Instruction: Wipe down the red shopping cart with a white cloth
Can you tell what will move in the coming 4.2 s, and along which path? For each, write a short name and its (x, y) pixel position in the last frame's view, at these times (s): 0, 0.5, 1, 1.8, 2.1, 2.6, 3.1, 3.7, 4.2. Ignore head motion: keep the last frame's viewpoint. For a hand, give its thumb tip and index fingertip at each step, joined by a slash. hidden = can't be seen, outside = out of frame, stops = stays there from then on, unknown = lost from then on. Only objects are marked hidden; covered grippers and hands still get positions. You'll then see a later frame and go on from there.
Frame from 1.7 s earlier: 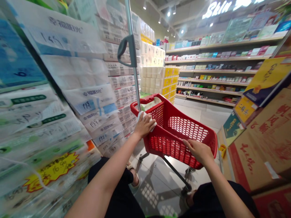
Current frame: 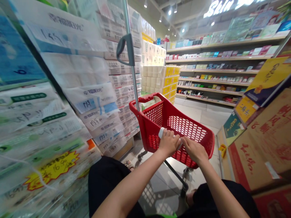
white cloth: (165, 136) (182, 147) (180, 147) (205, 144) (204, 149) (186, 152) (172, 145) (190, 154) (173, 146)
left hand: (181, 141)/(178, 138) (176, 135)/(180, 131) (170, 132)/(167, 133) (169, 133)/(167, 136) (173, 139)/(166, 135) (174, 137)/(167, 135) (175, 137)/(172, 130) (178, 141)/(174, 131) (176, 138)/(174, 132)
right hand: (182, 139)/(183, 144) (182, 141)/(181, 133) (185, 147)/(181, 140) (213, 144)/(208, 139) (210, 150)/(206, 145) (191, 152)/(191, 150) (175, 140)/(174, 140) (193, 153)/(195, 151) (175, 140)/(173, 138)

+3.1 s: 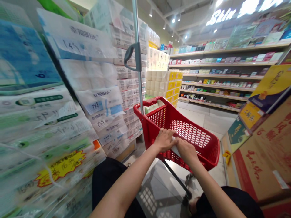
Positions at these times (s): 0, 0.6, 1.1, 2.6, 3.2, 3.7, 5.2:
white cloth: (176, 148) (194, 157) (176, 149) (169, 139) (143, 119) (175, 143) (184, 152)
left hand: (179, 140)/(176, 133) (182, 144)/(178, 134) (180, 141)/(178, 135) (189, 150)/(188, 146) (155, 123)/(155, 120) (193, 156)/(190, 146) (180, 144)/(186, 136)
right hand: (179, 143)/(177, 143) (197, 157)/(199, 155) (179, 143)/(177, 141) (193, 146)/(193, 147) (188, 146)/(192, 153) (188, 146)/(188, 150) (187, 143)/(185, 136)

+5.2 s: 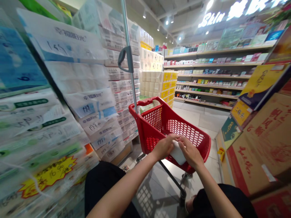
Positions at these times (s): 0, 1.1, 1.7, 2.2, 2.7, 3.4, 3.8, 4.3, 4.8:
white cloth: (178, 153) (199, 159) (201, 148) (198, 169) (195, 160) (191, 148) (174, 154) (181, 159) (157, 138)
left hand: (173, 144)/(179, 136) (169, 138)/(166, 139) (169, 139)/(165, 139) (171, 142)/(166, 140) (171, 142)/(167, 140) (171, 142)/(167, 140) (168, 141)/(167, 141) (186, 152)/(187, 149) (167, 142)/(170, 140)
right hand: (180, 143)/(178, 136) (204, 156)/(198, 152) (209, 147)/(203, 143) (204, 169)/(197, 159) (180, 154)/(174, 143) (198, 151)/(198, 146) (179, 154)/(178, 149) (194, 151)/(193, 146) (186, 151)/(185, 153)

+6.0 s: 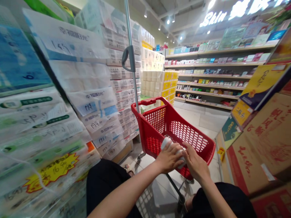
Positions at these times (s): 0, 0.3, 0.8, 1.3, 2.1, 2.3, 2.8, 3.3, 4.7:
red shopping cart: (172, 137) (172, 137) (169, 136) (169, 135) (169, 133) (170, 134) (174, 134) (180, 133) (183, 135)
white cloth: (171, 150) (150, 129) (152, 134) (170, 151) (144, 123) (147, 124) (153, 129) (163, 132) (146, 125)
left hand: (184, 163)/(185, 152) (156, 133)/(158, 128) (166, 143)/(164, 136) (175, 155)/(179, 149) (144, 129)/(147, 122) (150, 127)/(152, 120) (160, 128)/(158, 127) (159, 133)/(168, 131) (149, 123)/(150, 119)
right hand: (184, 151)/(184, 144) (182, 151)/(181, 146) (175, 152)/(177, 139) (181, 151)/(183, 139) (184, 145)/(184, 150) (186, 146)/(185, 150) (184, 140)/(182, 138) (178, 133)/(176, 134) (182, 134)/(181, 136)

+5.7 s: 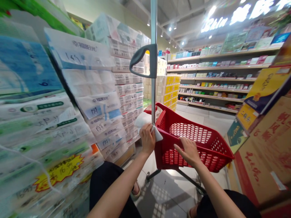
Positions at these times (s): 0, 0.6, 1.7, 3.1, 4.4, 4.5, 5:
red shopping cart: (184, 140) (183, 139) (180, 139) (173, 152) (167, 147) (166, 147) (165, 145)
white cloth: (147, 125) (166, 135) (181, 150) (157, 135) (155, 121) (147, 120) (161, 121)
left hand: (153, 131)/(152, 125) (168, 134)/(173, 130) (162, 130)/(160, 127) (150, 133)/(151, 132) (152, 133)/(150, 134) stops
right hand: (176, 145)/(178, 140) (176, 139)/(178, 127) (179, 143)/(182, 145) (156, 124)/(154, 119) (155, 120)/(150, 117) (149, 124)/(144, 120) (161, 116)/(158, 113)

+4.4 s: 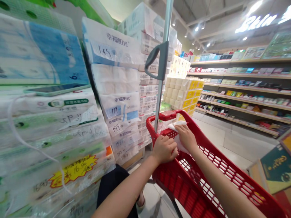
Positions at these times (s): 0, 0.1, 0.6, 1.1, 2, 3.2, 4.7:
white cloth: (179, 133) (169, 131) (185, 133) (173, 131) (171, 131) (177, 132) (160, 115)
right hand: (179, 132)/(173, 127) (172, 136)/(166, 130) (185, 128)/(181, 123) (177, 133)/(171, 128) (175, 134)/(169, 128) (177, 132)/(172, 127) (166, 106)/(159, 102)

